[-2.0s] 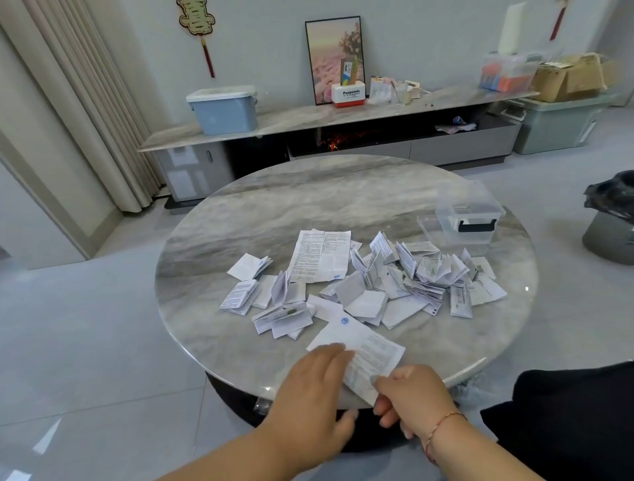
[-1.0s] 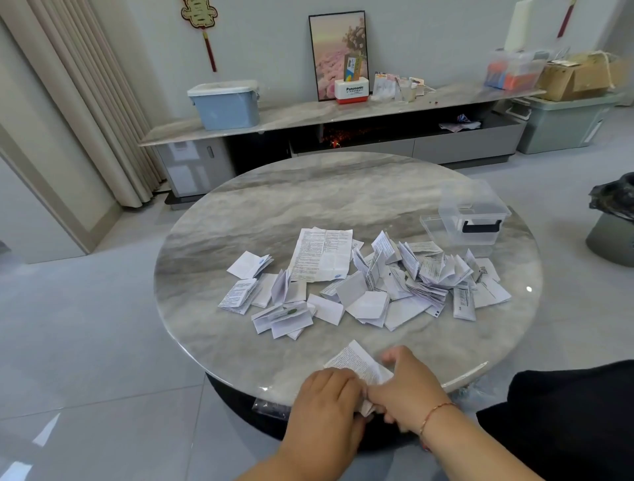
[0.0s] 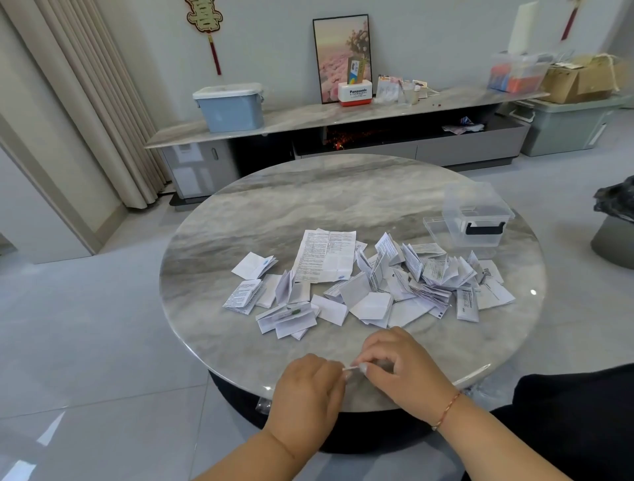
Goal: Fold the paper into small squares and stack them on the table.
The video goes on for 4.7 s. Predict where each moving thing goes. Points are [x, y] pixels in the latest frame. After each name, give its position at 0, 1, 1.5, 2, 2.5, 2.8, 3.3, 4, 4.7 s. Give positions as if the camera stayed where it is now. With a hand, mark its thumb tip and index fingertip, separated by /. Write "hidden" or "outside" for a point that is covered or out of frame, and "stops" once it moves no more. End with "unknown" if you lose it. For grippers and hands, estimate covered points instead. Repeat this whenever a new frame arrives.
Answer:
white leaflet with blue logo: [352, 369] [233, 286] [216, 294] stops
large printed leaflet: [326, 256] [326, 256] [326, 256] [325, 241] [345, 281] [356, 351] [355, 381] stops
left hand: [343, 375]/[340, 382] [218, 292]/[216, 293] [207, 250]/[209, 258] [312, 258]/[317, 259] [316, 304]/[329, 310] [326, 367]/[346, 358] [349, 417]/[359, 404] [336, 384]/[337, 360] [341, 393]/[338, 376]
right hand: [358, 365]/[354, 371] [367, 335]/[362, 342] [356, 335]/[356, 347] [365, 330]/[358, 337] [376, 333]/[389, 280] [374, 377]/[382, 381] [370, 376]/[388, 345] [363, 365]/[363, 332] [360, 377]/[353, 359]

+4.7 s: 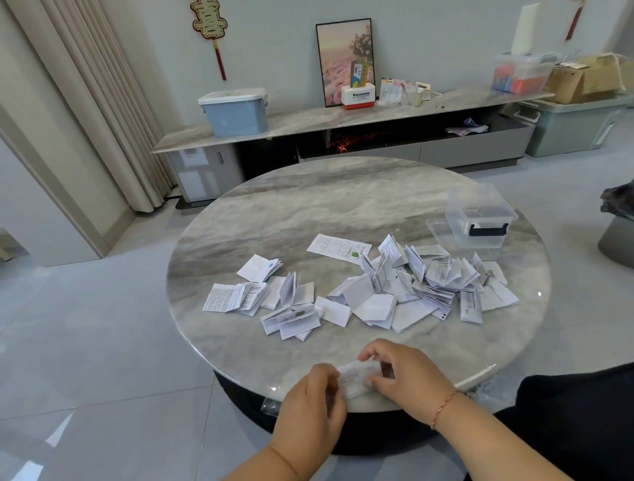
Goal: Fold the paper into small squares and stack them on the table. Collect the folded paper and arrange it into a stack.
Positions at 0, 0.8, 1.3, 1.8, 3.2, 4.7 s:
large printed leaflet: [358, 376] [358, 354] [322, 247] [333, 274] stops
leaflet with green logo: [339, 249] [339, 249] [339, 249] [350, 246] [337, 321] [345, 353]
left hand: [345, 393]/[342, 376] [348, 350]/[349, 358] [301, 235]/[304, 245] [340, 253]/[331, 237] [314, 308]/[334, 302] [248, 305]/[230, 295]
right hand: [364, 377]/[357, 359] [362, 355]/[359, 364] [387, 318]/[381, 325] [378, 314]/[371, 323] [374, 306]/[357, 308] [361, 332]/[363, 326]

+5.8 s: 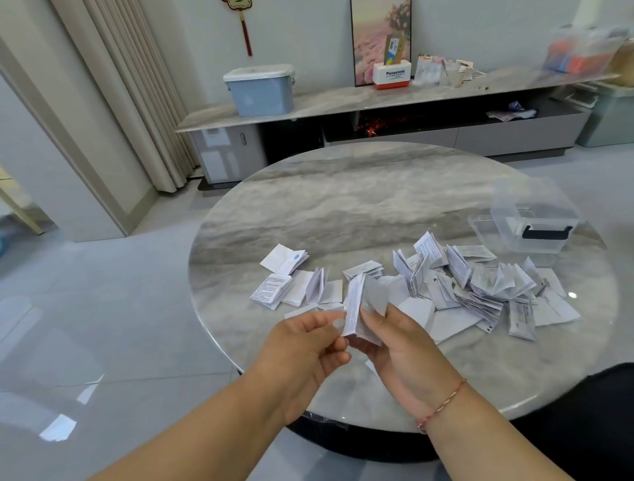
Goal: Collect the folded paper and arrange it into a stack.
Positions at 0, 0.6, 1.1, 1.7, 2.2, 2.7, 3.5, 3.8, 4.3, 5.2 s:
white leaflet with blue logo: [362, 307] [351, 298] [308, 275] [246, 269] [225, 278] hidden hidden hidden hidden hidden
folded paper with printed text: [271, 291] [276, 290] [281, 304] hidden hidden hidden hidden hidden hidden hidden
folded paper with blue dot: [284, 260] [284, 260] [284, 260] [284, 260] [278, 256] [229, 261] hidden hidden hidden hidden
flat folded white paper: [297, 288] [297, 288] [297, 288] [297, 288] [297, 288] [297, 288] [295, 286] [243, 263] [249, 278] hidden
fanned folded leaflet: [323, 290] [323, 290] [323, 290] [323, 290] [323, 290] [323, 290] [323, 290] [323, 290] [323, 290] [276, 269]
stack of folded papers: hidden hidden hidden [244, 269] [224, 277] [226, 263] [224, 278] [229, 288] [251, 282] [261, 277]
left hand: [343, 327]/[353, 322] [275, 289]/[243, 278] [283, 300]/[260, 298] [235, 251]/[258, 255] [207, 264]/[227, 268] [237, 254]/[243, 256] [231, 266]/[242, 254] [229, 257]/[251, 268] [262, 269]/[276, 266] [275, 261]/[286, 259]
right hand: [347, 305]/[340, 306] [357, 292]/[359, 307] [314, 268]/[315, 277] [267, 249]/[275, 254] [288, 247]/[286, 249] [243, 260]/[240, 264] [286, 293]/[301, 267] [251, 253]/[256, 255] [292, 242]/[319, 251] [265, 241]/[293, 263]

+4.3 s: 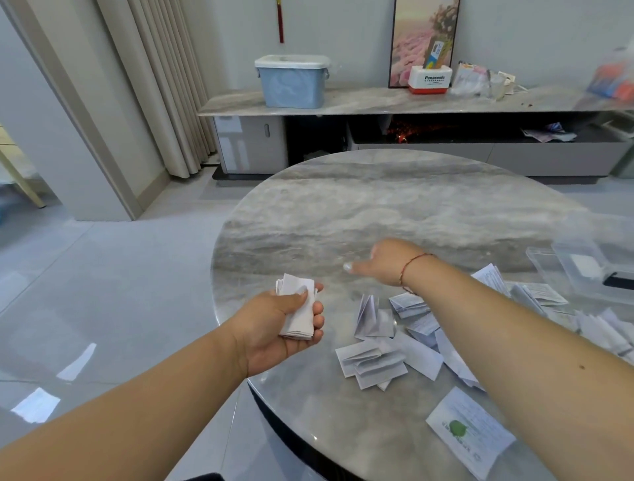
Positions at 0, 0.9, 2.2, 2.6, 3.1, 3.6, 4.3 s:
fanned folded leaflet: [373, 318] [330, 296] hidden hidden hidden hidden hidden
loosely folded white papers: [371, 361] [371, 361] [364, 362] [344, 310] [332, 323] [356, 306] [362, 299]
stack of folded papers: [296, 307] [312, 305] [297, 311] [290, 318] [301, 327] [305, 295] [308, 300]
left hand: [311, 293]/[326, 291] [330, 288]/[341, 285] [312, 294]/[321, 282] [302, 289]/[313, 301] [320, 269]/[344, 296] [325, 292]/[327, 270] [347, 313]/[342, 282]
right hand: [343, 263]/[374, 276] [318, 261]/[352, 293] [363, 369]/[354, 344] [363, 297]/[341, 292] [331, 288]/[305, 289] [349, 268]/[345, 276] [353, 301]/[351, 263]

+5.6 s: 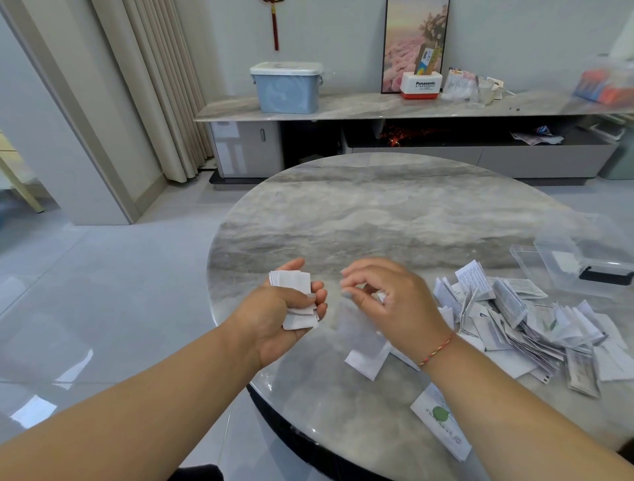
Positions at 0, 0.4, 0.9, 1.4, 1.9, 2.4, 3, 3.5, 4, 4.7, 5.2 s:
leaflet with green logo: [442, 420] [442, 420] [442, 420] [442, 420] [442, 420] [442, 420] [446, 440] outside [430, 411] [400, 436] hidden
loosely folded white papers: [359, 327] [343, 364] [339, 395] [312, 294] [313, 313] hidden hidden hidden hidden hidden hidden
stack of folded papers: [294, 300] [293, 310] [287, 314] [300, 301] [301, 309] [319, 316] [357, 337] [359, 472] [384, 444] [383, 442] [327, 406]
left hand: [315, 305]/[312, 262] [313, 301]/[309, 280] [305, 289]/[300, 288] [311, 267]/[315, 268] [331, 276]/[318, 273] [339, 317]/[351, 303] [381, 320]/[385, 308] [372, 451]/[378, 442] [406, 429]/[414, 407] [375, 371]/[417, 390] [349, 381]/[350, 363]
right hand: [346, 284]/[344, 287] [345, 360]/[349, 325] [338, 382]/[350, 373] [327, 287]/[313, 293] [319, 301]/[313, 297] [306, 349]/[303, 256] [438, 409]/[466, 381] [422, 443]/[447, 429] [420, 400]/[422, 406] [376, 404]/[388, 413] [363, 350]/[376, 320]

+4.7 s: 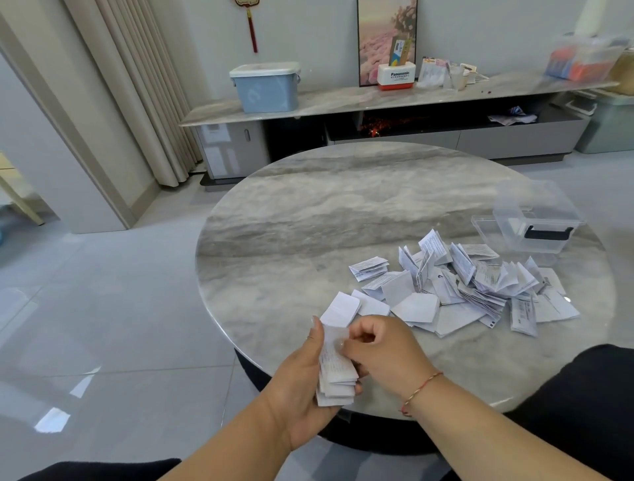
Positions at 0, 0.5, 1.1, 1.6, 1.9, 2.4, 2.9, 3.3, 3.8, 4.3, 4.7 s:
large printed leaflet: [369, 268] [369, 268] [369, 268] [369, 268] [369, 268] [369, 268] [362, 270] [305, 262] [310, 305] [319, 332] [320, 333]
small folded white paper: [341, 309] [335, 313] [304, 331] [291, 325] hidden hidden hidden hidden hidden hidden hidden
small folded white paper: [371, 304] hidden hidden [368, 316] [321, 319] [295, 320] [297, 316] [298, 317] hidden hidden hidden
stack of folded papers: [336, 372] [296, 355] [304, 346] [295, 341] [294, 338] [298, 336] [299, 332] [299, 327] [299, 327] [314, 324] [316, 332]
left hand: [327, 316]/[367, 332] [312, 332]/[317, 320] [292, 293]/[333, 312] [320, 340]/[310, 304] [312, 321]/[327, 301] [322, 333]/[327, 306] [317, 308]/[323, 300] [288, 284]/[324, 297] [282, 278]/[327, 288] [333, 298]/[342, 300] [333, 311]/[341, 301]
right hand: [334, 347]/[344, 353] [333, 314]/[345, 289] [298, 328]/[305, 327] [349, 303]/[358, 294] [309, 305]/[316, 305] [299, 365]/[284, 284] [364, 267]/[362, 250] [323, 253]/[310, 253] [325, 299]/[307, 297] [314, 373]/[300, 272] [339, 299]/[330, 266]

